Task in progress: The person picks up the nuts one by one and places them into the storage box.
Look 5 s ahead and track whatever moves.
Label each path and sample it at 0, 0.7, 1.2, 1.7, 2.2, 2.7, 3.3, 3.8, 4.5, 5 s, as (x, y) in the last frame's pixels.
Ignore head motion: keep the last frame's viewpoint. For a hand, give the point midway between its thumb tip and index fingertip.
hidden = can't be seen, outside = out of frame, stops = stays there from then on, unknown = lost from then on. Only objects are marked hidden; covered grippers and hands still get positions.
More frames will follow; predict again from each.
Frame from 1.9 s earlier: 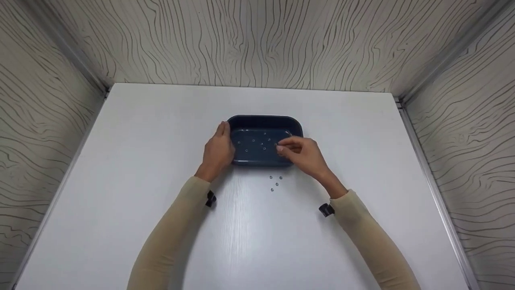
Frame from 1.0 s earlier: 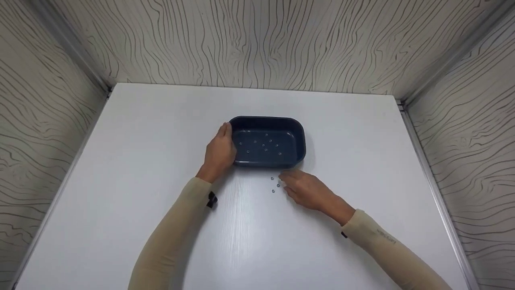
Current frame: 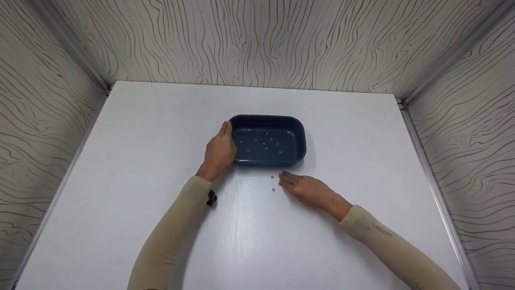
small metal nut: hidden hidden hidden hidden (287, 178) (288, 170) (291, 160) (291, 151) (291, 133) (291, 132)
right hand: (293, 190) (297, 191) (299, 190) (301, 189) (297, 190) (297, 180) (299, 168) (298, 157) (299, 139) (298, 135)

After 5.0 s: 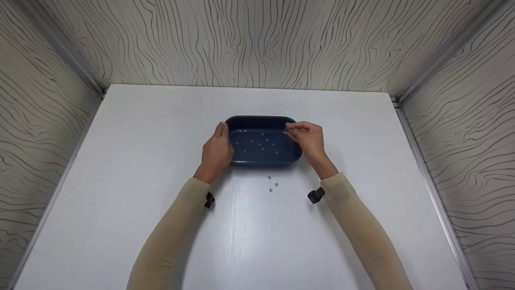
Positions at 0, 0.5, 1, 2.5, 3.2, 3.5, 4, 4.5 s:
small metal nut: (286, 132) (278, 143) stops
right hand: (294, 135) (293, 137) (290, 154) (285, 194) (289, 198) (288, 198) (291, 198) (292, 196)

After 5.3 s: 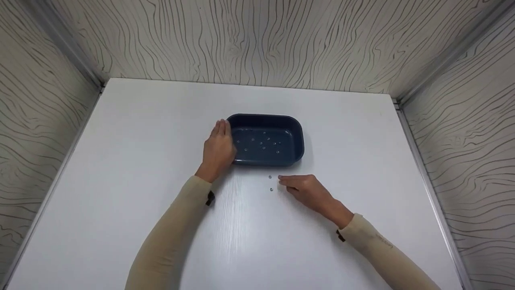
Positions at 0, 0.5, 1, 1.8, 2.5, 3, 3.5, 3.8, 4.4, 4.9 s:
small metal nut: (280, 179) (282, 175) (284, 166) (291, 139) (289, 128) (276, 138) stops
right hand: (289, 191) (290, 180) (292, 171) (300, 143) (297, 132) (300, 128) (299, 138) (285, 166) (273, 201) (279, 204)

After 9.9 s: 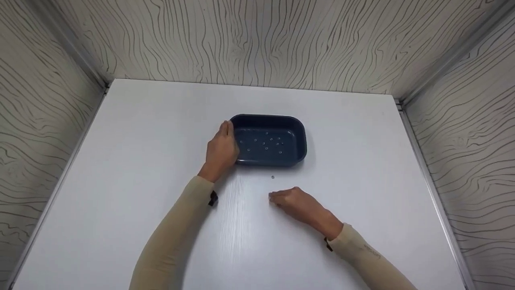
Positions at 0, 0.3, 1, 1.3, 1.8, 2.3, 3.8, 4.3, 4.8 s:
small metal nut: hidden (269, 192) (275, 175) (279, 165) (274, 155) (273, 140) hidden hidden hidden
right hand: (279, 207) (280, 202) (283, 184) (286, 170) (284, 158) (282, 143) (288, 142) (277, 181) (279, 191)

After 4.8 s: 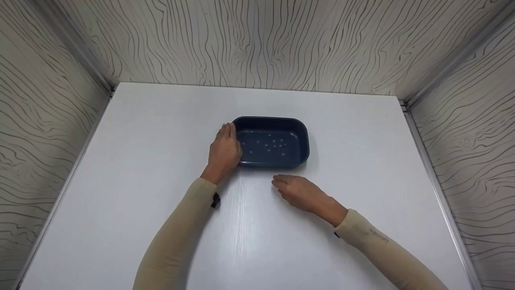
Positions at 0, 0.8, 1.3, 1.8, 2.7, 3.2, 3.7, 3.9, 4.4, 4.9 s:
small metal nut: hidden hidden hidden hidden hidden hidden hidden (278, 170) (285, 160) (286, 148)
right hand: (282, 193) (283, 193) (288, 197) (289, 197) (290, 195) (287, 194) (285, 186) (286, 181) (292, 167) (292, 153)

